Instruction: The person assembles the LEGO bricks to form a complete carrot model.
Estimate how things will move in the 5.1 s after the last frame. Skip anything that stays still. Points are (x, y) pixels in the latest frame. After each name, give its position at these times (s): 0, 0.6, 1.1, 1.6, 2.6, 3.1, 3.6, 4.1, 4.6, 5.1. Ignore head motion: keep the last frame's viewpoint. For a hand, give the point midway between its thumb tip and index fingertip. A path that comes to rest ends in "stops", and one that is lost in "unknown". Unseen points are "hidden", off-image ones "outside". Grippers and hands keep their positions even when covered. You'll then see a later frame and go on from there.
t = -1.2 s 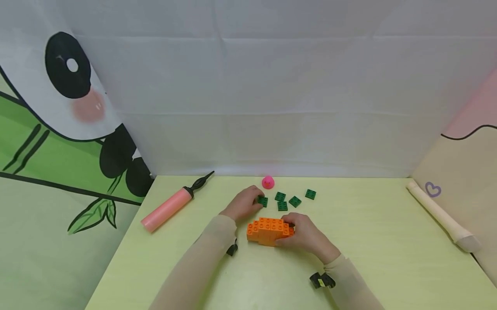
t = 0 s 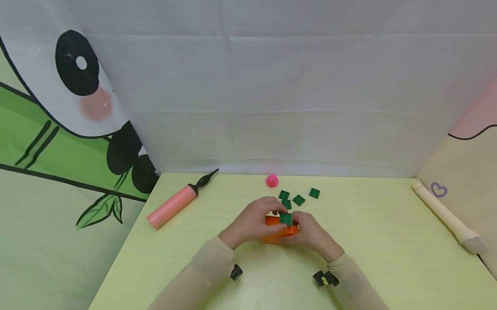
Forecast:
small green LEGO plate: (287, 204) (287, 204) (287, 204) (287, 204) (287, 204) (287, 204) (281, 207) (275, 206) (269, 201) (265, 201)
left hand: (279, 220) (281, 222) (281, 223) (280, 223) (275, 208) (274, 203) (275, 208) (271, 207) (266, 202) (262, 203)

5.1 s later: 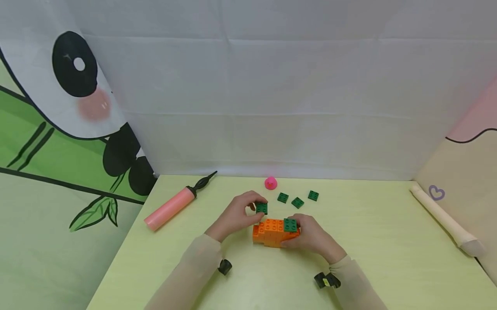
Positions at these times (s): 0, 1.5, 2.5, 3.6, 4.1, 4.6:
small green LEGO plate: (262, 208) (260, 231) stops
small green LEGO plate: (283, 197) (283, 197) (283, 197) (274, 210) (270, 209) (266, 205)
left hand: (259, 209) (258, 230) (265, 207) (269, 213) (266, 209) (263, 207)

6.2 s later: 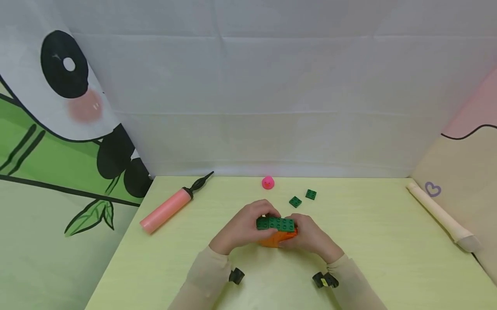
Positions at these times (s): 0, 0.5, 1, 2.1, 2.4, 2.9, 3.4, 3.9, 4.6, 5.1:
orange LEGO carrot body: (274, 236) (274, 236) (275, 236) (277, 224) stops
small green LEGO plate: (288, 225) (289, 225) (289, 226) (290, 213) (290, 213) stops
small green LEGO plate: (262, 223) (263, 223) (263, 223) (266, 210) stops
small green LEGO plate: (275, 223) (276, 224) (276, 224) (278, 212) stops
small green LEGO plate: (311, 195) (311, 195) (311, 195) (311, 195) (311, 195) (311, 195) (311, 192) (311, 192) (297, 200) (294, 209)
left hand: (271, 224) (271, 225) (268, 226) (262, 219) stops
right hand: (273, 236) (274, 237) (274, 236) (276, 224) (285, 218) (306, 192) (301, 190) (301, 192) (288, 203) (286, 211)

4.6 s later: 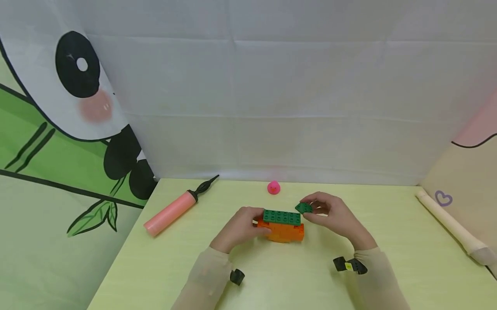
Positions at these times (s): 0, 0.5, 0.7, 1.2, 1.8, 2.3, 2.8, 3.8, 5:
small green LEGO plate: (306, 208) (302, 217) (302, 218) (301, 218) (302, 217) (302, 217) (301, 218) (301, 218) hidden
small green LEGO plate: (299, 208) (299, 208) (299, 208) (299, 208) (299, 208) (299, 208) (299, 208) (300, 207) (265, 201)
right hand: (295, 211) (292, 219) (291, 220) (289, 220) (289, 220) (294, 212) (298, 208) (295, 208) (262, 203)

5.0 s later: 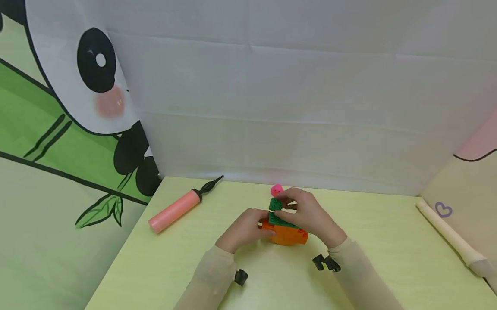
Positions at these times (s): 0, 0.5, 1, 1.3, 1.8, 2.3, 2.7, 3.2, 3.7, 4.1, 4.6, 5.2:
orange LEGO carrot body: (286, 234) (285, 235) (285, 235) (285, 235) (284, 235) (285, 236) (285, 236) (284, 239) (282, 242) (281, 244) (278, 248) (277, 252)
small green LEGO plate: (276, 205) (270, 216) (271, 216) (271, 216) (271, 216) (270, 215) (270, 216) (270, 220) (267, 224) (266, 227) (261, 231) (260, 235)
left hand: (270, 228) (268, 230) (269, 230) (269, 230) (269, 230) (270, 229) (272, 230) (271, 234) (268, 236) (266, 238) (265, 241) (264, 244)
right hand: (267, 207) (262, 217) (265, 218) (265, 218) (265, 218) (265, 219) (266, 220) (265, 225) (264, 228) (265, 226) (261, 231) (262, 234)

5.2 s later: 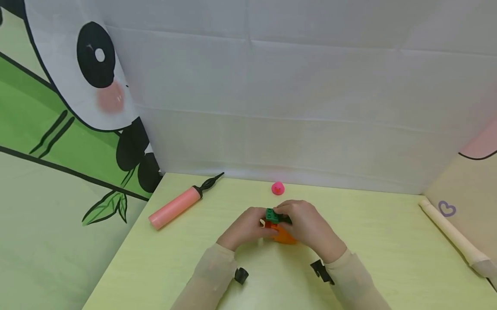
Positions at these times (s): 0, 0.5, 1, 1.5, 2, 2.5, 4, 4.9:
orange LEGO carrot body: (285, 234) (285, 234) (289, 230) (293, 222) (294, 216) (296, 211) (287, 208) (281, 217)
small green LEGO plate: hidden hidden hidden (302, 210) (303, 204) (304, 198) (295, 188) (289, 200)
small green LEGO plate: hidden hidden hidden (283, 209) (284, 204) (285, 199) (277, 188) (271, 198)
small green LEGO plate: hidden hidden hidden (292, 209) (294, 204) (295, 199) (286, 188) (280, 199)
small green LEGO plate: hidden hidden hidden (312, 210) (312, 202) (313, 197) (301, 185) (295, 198)
small green LEGO plate: (271, 214) (272, 214) (275, 210) (276, 206) (276, 201) (277, 197) (271, 185) (266, 196)
left hand: (271, 229) (271, 228) (274, 225) (277, 219) (278, 213) (277, 209) (263, 205) (257, 212)
right hand: (269, 218) (273, 220) (279, 209) (297, 197) (301, 215) (304, 209) (297, 206) (291, 216)

